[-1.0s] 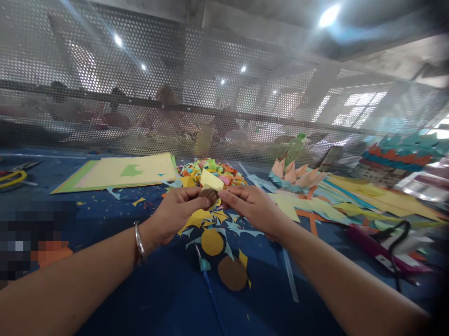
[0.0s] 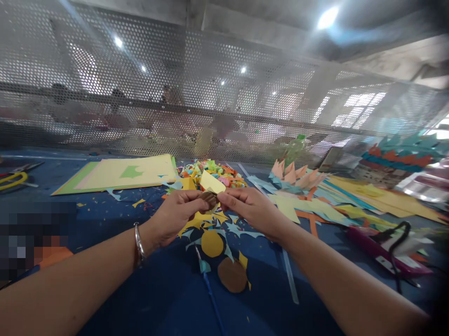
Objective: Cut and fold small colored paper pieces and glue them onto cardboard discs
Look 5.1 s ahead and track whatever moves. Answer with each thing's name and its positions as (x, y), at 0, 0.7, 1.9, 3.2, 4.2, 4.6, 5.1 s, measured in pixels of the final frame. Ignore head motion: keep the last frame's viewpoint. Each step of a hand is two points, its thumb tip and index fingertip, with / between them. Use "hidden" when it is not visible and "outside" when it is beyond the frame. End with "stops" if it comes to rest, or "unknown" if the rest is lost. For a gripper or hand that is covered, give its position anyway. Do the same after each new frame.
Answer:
pale yellow paper strip: (212, 183) (212, 185) (212, 187) (217, 206) stops
small thread snips: (216, 197) (216, 197) (215, 200) (228, 188) (215, 195) stops
left hand: (211, 207)/(217, 209) (211, 208)/(215, 212) (209, 211)/(212, 218) (217, 200)/(215, 202) (217, 202)/(217, 208) stops
right hand: (219, 196)/(228, 213) (218, 196)/(228, 214) (218, 198)/(228, 215) (217, 199)/(224, 203) (217, 197)/(225, 212) stops

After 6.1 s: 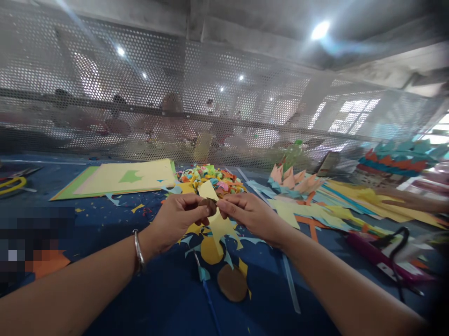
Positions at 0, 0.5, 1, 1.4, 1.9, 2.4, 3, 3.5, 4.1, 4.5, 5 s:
small brown cardboard disc: (208, 206) (212, 237) (207, 238) hidden hidden hidden hidden hidden hidden (184, 238) (184, 238)
pale yellow paper strip: (217, 210) (217, 210) (217, 210) (217, 210) (217, 210) (215, 217) (228, 197) (215, 187) stops
small thread snips: (219, 201) (222, 201) (229, 220) (227, 217) (230, 208) (228, 208) (236, 195) (229, 214) (227, 221) (223, 213) hidden
golden yellow paper circle: (212, 250) (212, 250) (212, 250) (212, 250) (212, 250) (212, 250) (212, 250) (214, 252) (212, 239) (205, 215) (205, 211)
left hand: (213, 211)/(213, 217) (214, 238)/(216, 230) (209, 251)/(211, 245) (192, 242)/(195, 235) (208, 245)/(210, 238) (210, 249)/(210, 239) (211, 247)/(211, 239) (210, 250)/(215, 243) (214, 231)/(215, 235) (208, 210)/(207, 209) (216, 208)/(215, 212)
right hand: (218, 202)/(227, 220) (219, 203)/(230, 218) (223, 225)/(231, 224) (225, 222)/(230, 222) (230, 215)/(232, 218) (225, 213)/(230, 223) (237, 200)/(237, 201) (230, 219)/(231, 217) (230, 224)/(233, 220) (222, 218)/(212, 208) (218, 216)/(217, 219)

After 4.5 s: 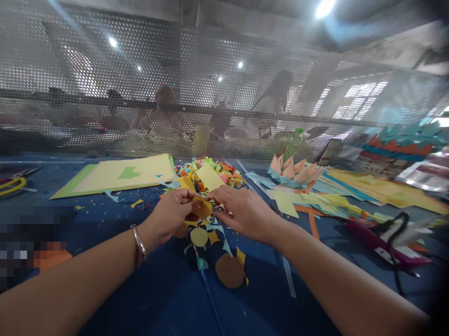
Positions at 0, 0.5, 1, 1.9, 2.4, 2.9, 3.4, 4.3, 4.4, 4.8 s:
small thread snips: (220, 205) hidden hidden hidden hidden hidden hidden (228, 215) stops
golden yellow paper circle: (201, 208) (201, 204) (204, 202) (205, 201) (205, 202) (206, 203) (210, 200) (202, 196) (203, 199) (201, 201)
left hand: (205, 203)/(203, 202) (211, 200)/(211, 205) (214, 207)/(218, 208) (212, 203)/(211, 205) (212, 208)/(211, 215) (212, 208)/(210, 214) (208, 207)/(205, 212) (200, 195)/(196, 196) (202, 198)/(197, 199) (203, 199)/(198, 201)
right hand: (218, 211)/(208, 201) (214, 208)/(213, 212) (216, 204)/(216, 208) (215, 202)/(218, 203) (215, 203)/(219, 208) (214, 208)/(219, 212) (218, 206)/(224, 210) (229, 218)/(229, 217) (229, 220)/(230, 218) (230, 214)/(231, 214)

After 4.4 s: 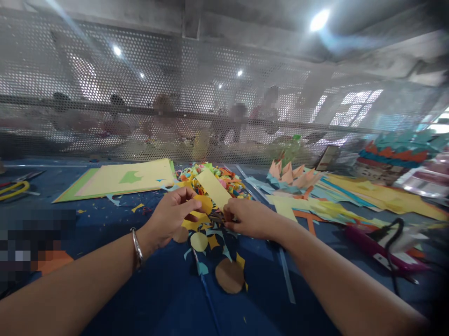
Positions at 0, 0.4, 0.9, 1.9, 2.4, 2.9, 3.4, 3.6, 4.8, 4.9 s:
small thread snips: (228, 219) (227, 217) (218, 201) (217, 201) (217, 201) (218, 202) (216, 200) (219, 199) (221, 216) (222, 216)
golden yellow paper circle: (203, 203) (202, 206) (209, 211) (202, 209) (203, 209) (204, 210) (205, 210) (202, 209) (205, 225) hidden
left hand: (203, 203)/(197, 204) (204, 204)/(199, 206) (215, 211)/(207, 211) (204, 200)/(201, 203) (207, 202)/(204, 205) (208, 202)/(203, 206) (209, 203)/(205, 208) (207, 204)/(201, 207) (205, 229)/(204, 229) (204, 239)/(204, 233)
right hand: (229, 225)/(230, 223) (230, 219)/(231, 219) (221, 211)/(224, 212) (210, 208)/(208, 199) (211, 208)/(208, 200) (212, 209)/(208, 201) (213, 206)/(209, 203) (215, 205)/(215, 200) (227, 224)/(226, 226) (228, 227)/(226, 229)

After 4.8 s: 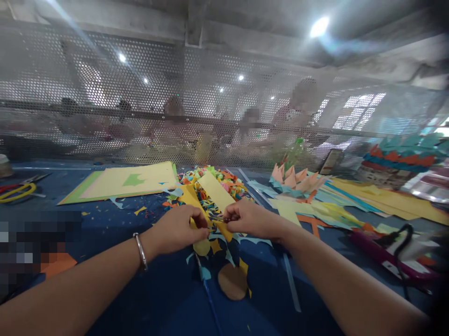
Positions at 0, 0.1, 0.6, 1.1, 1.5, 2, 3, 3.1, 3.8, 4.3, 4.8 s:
golden yellow paper circle: (208, 229) hidden hidden hidden hidden (219, 231) (202, 207) (202, 208) (206, 211) (208, 213) (207, 215)
small pale yellow paper circle: (201, 246) (201, 246) (203, 247) (211, 226) (206, 217) (205, 242) stops
left hand: (208, 233)/(207, 233) (207, 243)/(207, 237) (206, 249)/(204, 242) (216, 224)/(212, 221) (211, 215)/(206, 207) (207, 235)/(212, 236) (210, 212)/(204, 202) (211, 212)/(205, 204) (216, 218)/(212, 212) (217, 215)/(212, 215) (211, 217)/(214, 217)
right hand: (231, 228)/(229, 230) (231, 231)/(230, 233) (225, 223)/(227, 221) (228, 225)/(234, 220) (216, 223)/(212, 214) (227, 236)/(223, 230) (219, 217)/(213, 217) (218, 215)/(216, 219) (217, 215)/(219, 219) (218, 212)/(219, 218) (217, 214)/(216, 214)

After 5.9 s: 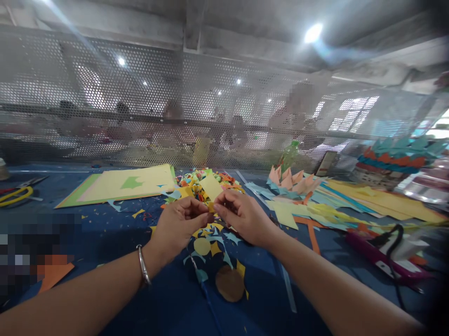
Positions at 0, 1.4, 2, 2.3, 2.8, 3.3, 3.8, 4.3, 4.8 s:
left hand: (215, 218)/(207, 214) (215, 217)/(214, 226) (211, 209)/(210, 211) (210, 208)/(208, 215) (212, 214)/(206, 212) (210, 216)/(209, 213) (212, 216)/(202, 207) (213, 218)/(207, 216) (211, 217)/(208, 215)

